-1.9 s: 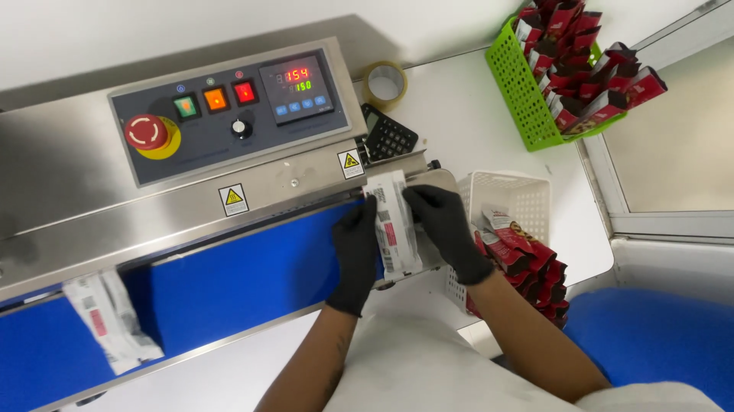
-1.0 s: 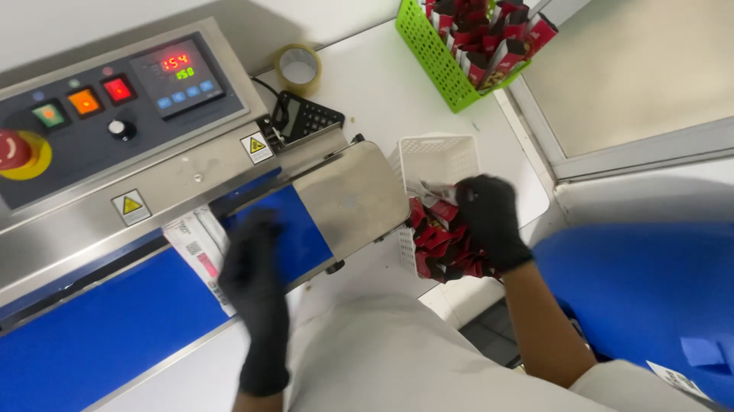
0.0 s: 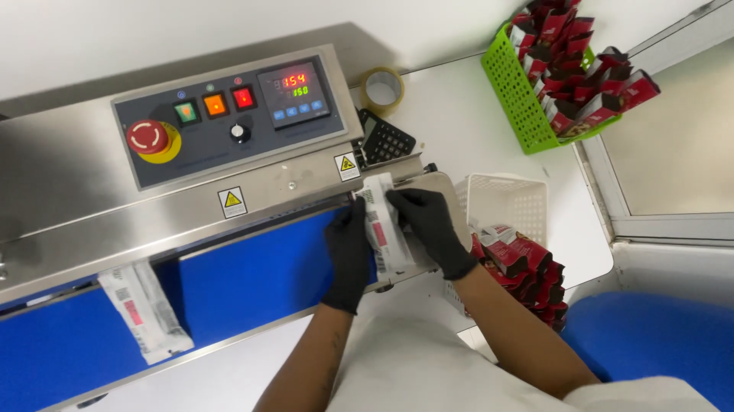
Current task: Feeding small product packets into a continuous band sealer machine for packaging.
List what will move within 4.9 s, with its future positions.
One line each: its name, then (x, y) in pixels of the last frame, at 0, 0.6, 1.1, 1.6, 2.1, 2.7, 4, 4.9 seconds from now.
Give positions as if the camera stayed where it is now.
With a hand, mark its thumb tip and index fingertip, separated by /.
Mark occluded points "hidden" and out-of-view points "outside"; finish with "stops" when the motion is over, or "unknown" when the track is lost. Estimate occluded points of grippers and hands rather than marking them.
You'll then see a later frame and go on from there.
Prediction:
red and white packet: (385, 227) (314, 253) (314, 253) (314, 253) (314, 253) hidden hidden hidden
red and white packet: hidden hidden (511, 277) (403, 221) (402, 224) (337, 246) stops
red and white packet: hidden hidden hidden hidden hidden hidden (402, 226) (346, 245)
left hand: (367, 197)/(367, 200) (275, 272)/(263, 257) (483, 309)/(464, 235) (426, 230)/(405, 213) (401, 199)/(396, 204) (288, 245)/(284, 234) (413, 209)/(400, 209) (305, 218)/(303, 217)
right hand: (388, 194)/(391, 196) (480, 237)/(474, 223) (516, 276)/(514, 259) (403, 281)/(400, 265) (408, 197)/(413, 193) (432, 210)/(427, 198) (407, 245)/(406, 226) (382, 204)/(384, 198)

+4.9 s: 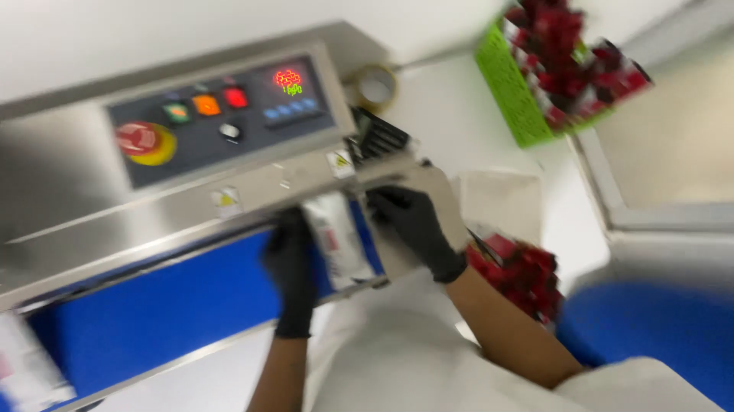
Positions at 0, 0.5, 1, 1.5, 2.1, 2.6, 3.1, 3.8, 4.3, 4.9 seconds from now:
red and white packet: (338, 240) (282, 265) (282, 265) (282, 265) (282, 265) hidden hidden hidden hidden hidden
red and white packet: hidden (503, 246) (449, 213) (403, 221) (369, 228) (305, 251) (305, 251) (305, 251) (305, 251) hidden
red and white packet: hidden hidden hidden hidden hidden (523, 274) outside (411, 246) (354, 221) (68, 336)
left hand: (297, 215)/(294, 215) (367, 255)/(367, 239) (453, 242)/(442, 228) (408, 202)/(394, 201) (346, 197)/(345, 199) (271, 269)/(257, 256) (477, 310)/(471, 243) (408, 204)/(395, 208) (346, 200)/(345, 202) (314, 255)/(309, 241)
right hand: (373, 199)/(374, 193) (514, 247)/(518, 243) (458, 265)/(462, 204) (402, 234)/(402, 229) (362, 191)/(367, 192) (479, 249)/(479, 248) (512, 279)/(505, 258) (402, 218)/(405, 199) (366, 192)/(370, 185) (505, 267)/(505, 264)

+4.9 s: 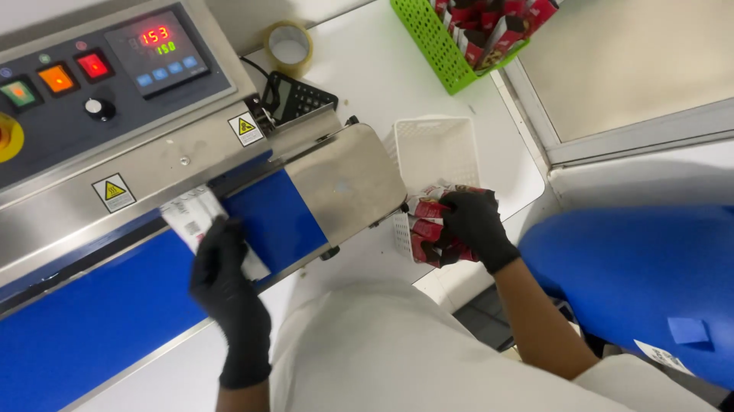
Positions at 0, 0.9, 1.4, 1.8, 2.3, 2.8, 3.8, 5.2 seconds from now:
red and white packet: (432, 207) (207, 159) (244, 166) (238, 163) (202, 225) (202, 225) (202, 225) hidden
red and white packet: hidden hidden hidden hidden hidden (461, 199) (307, 178) (148, 285)
left hand: (233, 236)/(226, 221) (301, 166)/(295, 167) (303, 177)/(308, 193) (295, 159)/(293, 166) (223, 210)/(219, 208) (268, 238)/(262, 222) (318, 159)/(311, 167) (387, 209)/(372, 178)
right hand: (444, 216)/(444, 213) (312, 212)/(312, 194) (322, 161)/(323, 156) (313, 148)/(317, 148) (305, 169)/(306, 161) (467, 194)/(467, 186) (327, 156)/(331, 148) (444, 179)/(430, 144)

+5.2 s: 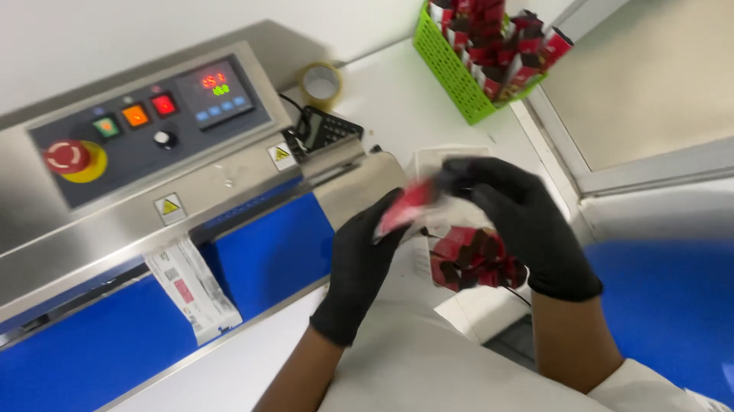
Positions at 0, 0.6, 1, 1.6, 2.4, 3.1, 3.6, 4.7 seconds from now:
red and white packet: (406, 208) (339, 196) (321, 211) (249, 238) (249, 238) (249, 238) hidden hidden
red and white packet: hidden hidden hidden (462, 231) (349, 178) (330, 208) (274, 241) (274, 241)
left hand: (406, 227)/(393, 199) (350, 181)/(340, 189) (307, 189)/(306, 193) (299, 240)/(293, 228) (381, 193)/(357, 176) (313, 189)/(315, 194) (230, 248)/(222, 235) (345, 174)/(336, 177)
right hand: (458, 199)/(445, 167) (351, 193)/(351, 184) (323, 183)/(327, 177) (468, 233)/(469, 219) (366, 233)/(362, 216) (327, 181)/(331, 179) (454, 217)/(456, 202) (357, 220)/(358, 203)

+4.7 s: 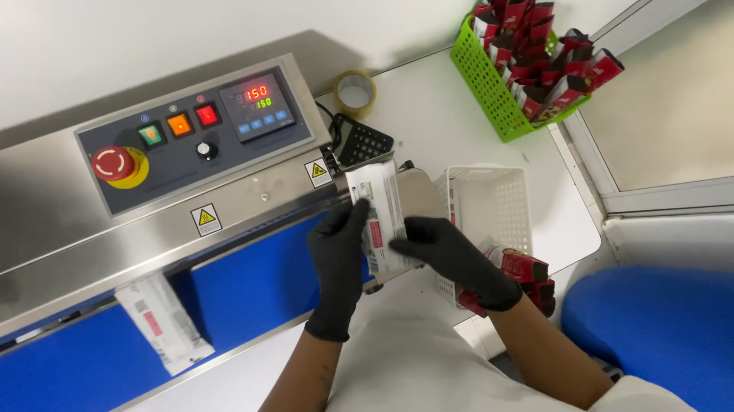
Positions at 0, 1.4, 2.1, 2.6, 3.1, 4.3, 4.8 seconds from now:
red and white packet: (381, 220) (260, 267) (260, 267) (260, 267) (260, 267) hidden hidden
red and white packet: hidden (465, 219) (435, 249) (376, 234) (348, 234) (224, 310) (224, 310)
red and white packet: hidden hidden hidden hidden hidden (429, 222) (378, 221)
left hand: (379, 198)/(368, 198) (283, 264)/(277, 244) (437, 233)/(412, 203) (379, 210)/(369, 207) (329, 202)/(328, 206) (440, 245)/(436, 216) (384, 199)/(372, 205)
right hand: (386, 243)/(387, 224) (455, 196)/(458, 199) (442, 251)/(448, 194) (383, 228)/(388, 203) (349, 196)/(353, 191) (496, 234)/(479, 195) (380, 231)/(381, 210)

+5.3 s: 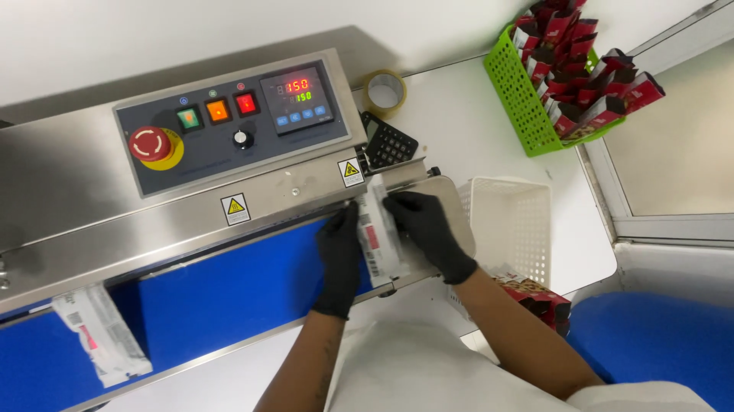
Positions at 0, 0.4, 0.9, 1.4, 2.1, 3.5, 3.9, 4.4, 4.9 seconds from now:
red and white packet: (378, 232) (331, 253) (331, 253) (331, 253) (331, 253) hidden hidden hidden hidden
red and white packet: hidden hidden outside (501, 305) (382, 237) (72, 380) stops
red and white packet: hidden hidden hidden hidden hidden (499, 289) (493, 272) (401, 228) (374, 236)
left hand: (356, 200)/(354, 203) (274, 257)/(274, 245) (482, 322)/(462, 249) (424, 221)/(425, 210) (367, 205)/(367, 211) (459, 275)/(464, 260) (486, 283)/(481, 252) (402, 213)/(393, 212) (351, 201)/(352, 202)
right hand: (383, 203)/(385, 199) (445, 235)/(445, 224) (509, 304)/(505, 287) (412, 276)/(413, 252) (378, 201)/(382, 198) (504, 295)/(506, 279) (551, 274)/(532, 230) (412, 251)/(406, 223) (378, 201)/(381, 196)

